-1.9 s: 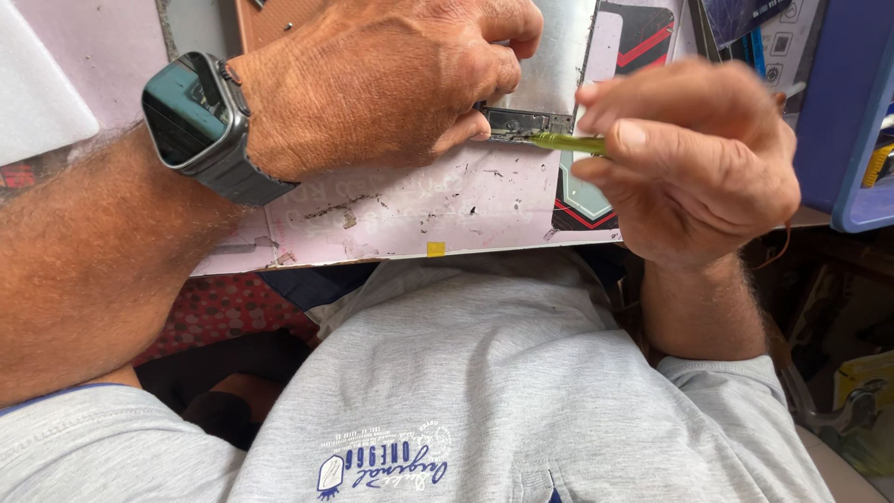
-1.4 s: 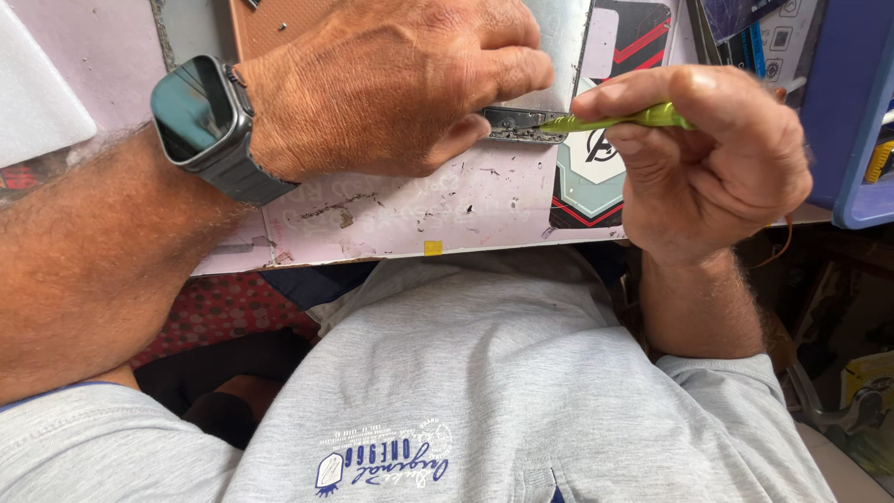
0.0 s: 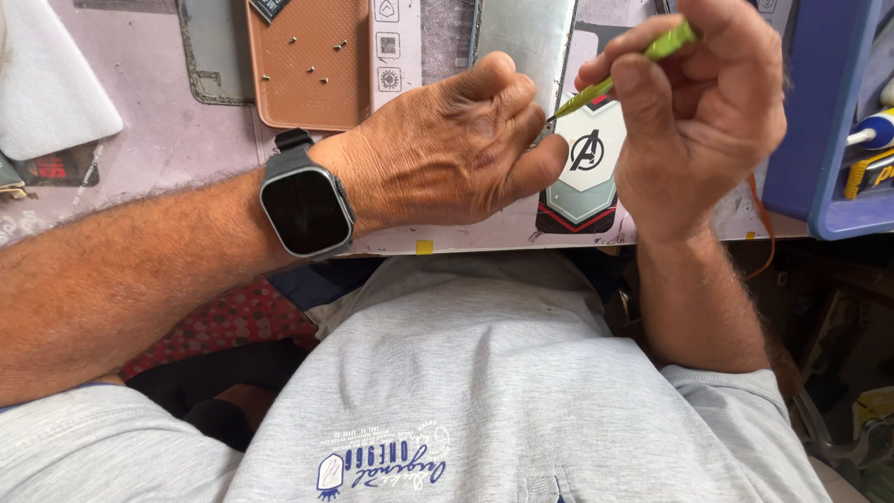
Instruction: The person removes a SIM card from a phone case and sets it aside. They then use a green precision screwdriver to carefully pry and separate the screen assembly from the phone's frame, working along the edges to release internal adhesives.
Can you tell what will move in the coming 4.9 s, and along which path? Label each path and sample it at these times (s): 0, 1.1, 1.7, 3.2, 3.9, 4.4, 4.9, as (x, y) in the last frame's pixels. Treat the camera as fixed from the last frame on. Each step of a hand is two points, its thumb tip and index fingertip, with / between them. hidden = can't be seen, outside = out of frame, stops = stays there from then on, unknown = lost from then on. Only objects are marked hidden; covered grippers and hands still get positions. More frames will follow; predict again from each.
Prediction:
green precision screwdriver: (622, 74) (541, 119) (534, 140) (515, 126) (514, 116) (524, 122) (535, 124)
left hand: (537, 153)/(529, 138) (447, 92)/(466, 76) (457, 91)/(455, 80) (467, 84)/(473, 79) (487, 93)/(478, 84) (476, 77)/(491, 77) (469, 81)/(484, 78)
right hand: (628, 69)/(676, 7) (546, 132)/(593, 62) (549, 149)/(601, 79) (530, 130)/(534, 87) (543, 133)/(537, 117) (536, 154)/(547, 131) (526, 144)/(542, 110)

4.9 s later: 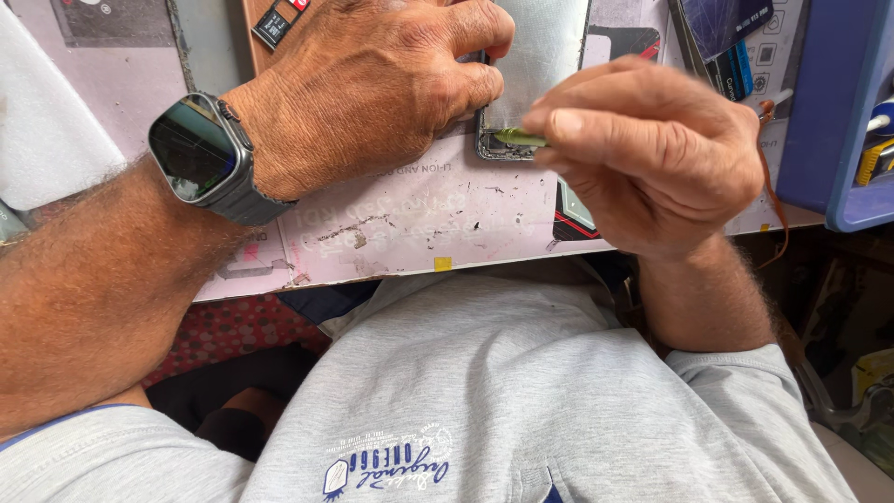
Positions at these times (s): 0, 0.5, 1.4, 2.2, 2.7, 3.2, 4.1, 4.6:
green precision screwdriver: (538, 138) (536, 134) (547, 134) (550, 142) (558, 134) (567, 122) (612, 89) (653, 70)
left hand: (468, 89)/(484, 85) (467, 87)/(487, 83) (466, 85)/(489, 82) (466, 87)/(481, 87) (464, 86)/(487, 84) (459, 88)/(483, 85) (494, 87)/(541, 65) (509, 111)/(533, 107)
right hand: (530, 158)/(546, 126) (544, 132)/(556, 116) (549, 135)/(562, 114) (551, 150)/(564, 132) (547, 144)/(573, 110) (579, 137)/(606, 92) (618, 97)/(676, 35) (668, 76)/(742, 22)

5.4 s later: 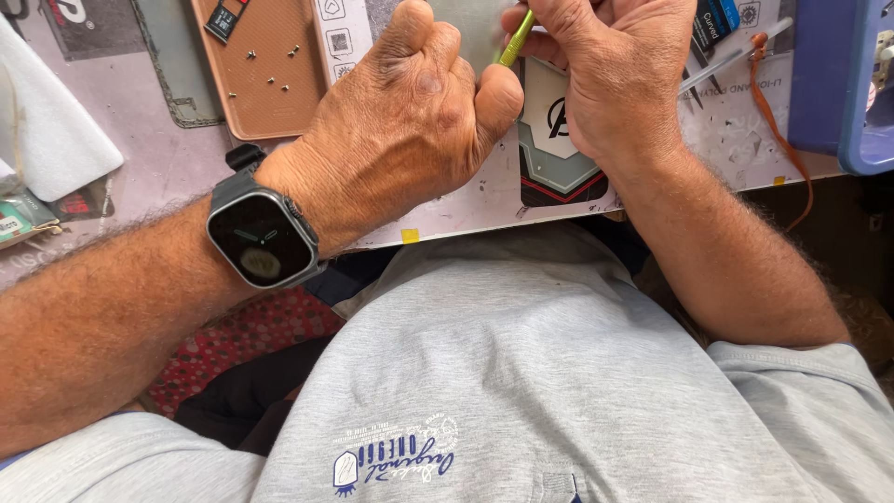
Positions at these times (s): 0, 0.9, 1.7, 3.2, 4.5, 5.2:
green precision screwdriver: (522, 31) (520, 36) (519, 44) (503, 111) (435, 166) (416, 149)
left hand: (455, 74)/(455, 97) (477, 75)/(457, 103) (442, 52)/(415, 76) (404, 82)/(404, 82) (415, 90)/(415, 78) (428, 98)/(425, 84)
right hand: outside outside/(519, 6) outside/(528, 9) (511, 129)/(571, 30) (445, 214)/(456, 179) (453, 152)/(447, 126)

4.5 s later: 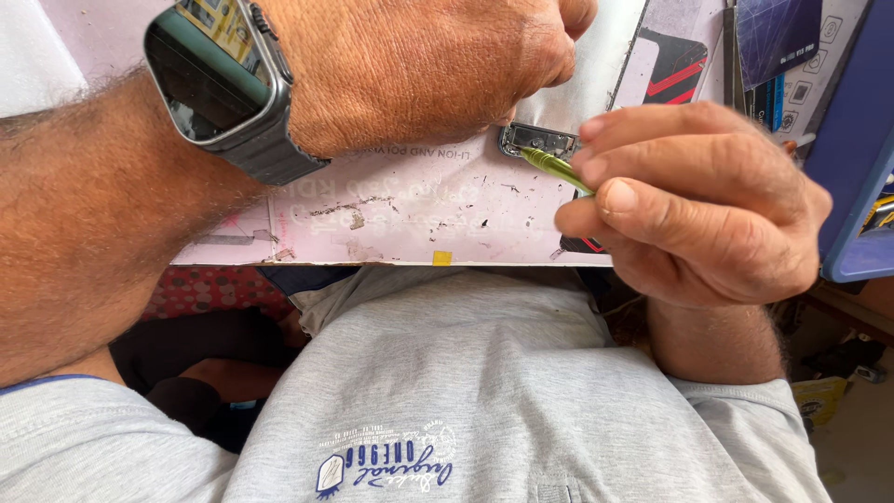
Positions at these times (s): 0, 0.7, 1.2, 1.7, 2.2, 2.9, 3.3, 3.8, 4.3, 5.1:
green precision screwdriver: (573, 175) (548, 150) (570, 155) hidden hidden hidden hidden (589, 164) (579, 161) (602, 146)
left hand: (524, 82)/(526, 70) (523, 93)/(523, 77) (515, 87)/(508, 74) (522, 116)/(517, 95) (520, 125)/(521, 99) (521, 127)/(524, 98) (525, 119)/(520, 99) (526, 119)/(528, 89) (511, 99)/(518, 66) (500, 99)/(504, 71)
right hand: (556, 225)/(612, 196) (585, 162)/(605, 137) (603, 183)/(605, 176) (597, 185)/(617, 158) (594, 182)/(607, 165) (585, 197)/(606, 169) (581, 198)/(591, 173) (596, 198)/(610, 181) (586, 183)/(600, 160) (597, 161)/(668, 127)

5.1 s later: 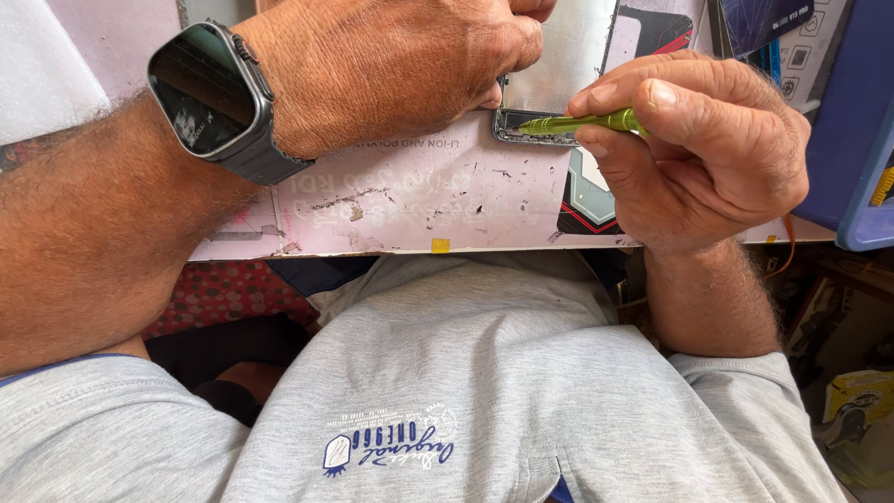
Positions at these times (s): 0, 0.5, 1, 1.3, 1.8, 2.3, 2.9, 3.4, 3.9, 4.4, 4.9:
green precision screwdriver: (587, 123) (582, 122) (555, 153) (544, 142) (564, 139) (564, 141) (640, 88) (632, 70) (588, 50) (570, 52) (572, 53)
left hand: (489, 84)/(492, 56) (490, 77)/(494, 51) (495, 89)/(502, 57) (493, 85)/(501, 58) (498, 81)/(506, 60) (494, 76)/(501, 58) (491, 125)/(500, 120) (495, 127)/(492, 107) (508, 117)/(495, 98) (506, 84)/(492, 67) (474, 78)/(475, 67)
right hand: (585, 141)/(649, 97) (581, 138)/(641, 96) (559, 200)/(583, 170) (572, 168)/(578, 158) (582, 147)/(586, 130) (570, 151)/(591, 133) (650, 90)/(734, 30) (654, 53)/(679, 11) (608, 17)/(609, 16) (590, 12)/(591, 19) (589, 8)/(596, 10)

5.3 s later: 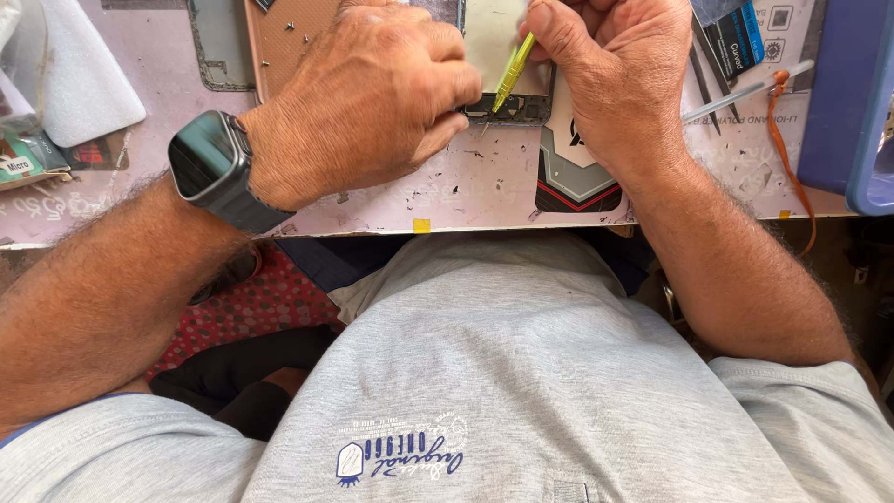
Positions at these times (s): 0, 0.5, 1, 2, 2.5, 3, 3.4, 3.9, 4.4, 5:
green precision screwdriver: (522, 50) (523, 47) (582, 49) (666, 58) outside outside outside outside (686, 6) (736, 9)
left hand: (455, 127)/(453, 101) (459, 109)/(440, 101) (312, 60)/(275, 64) unknown
right hand: (535, 9)/(539, 8) (533, 8)/(541, 11) (643, 5)/outside (684, 47)/outside outside outside outside outside (708, 17)/outside (741, 15)/outside

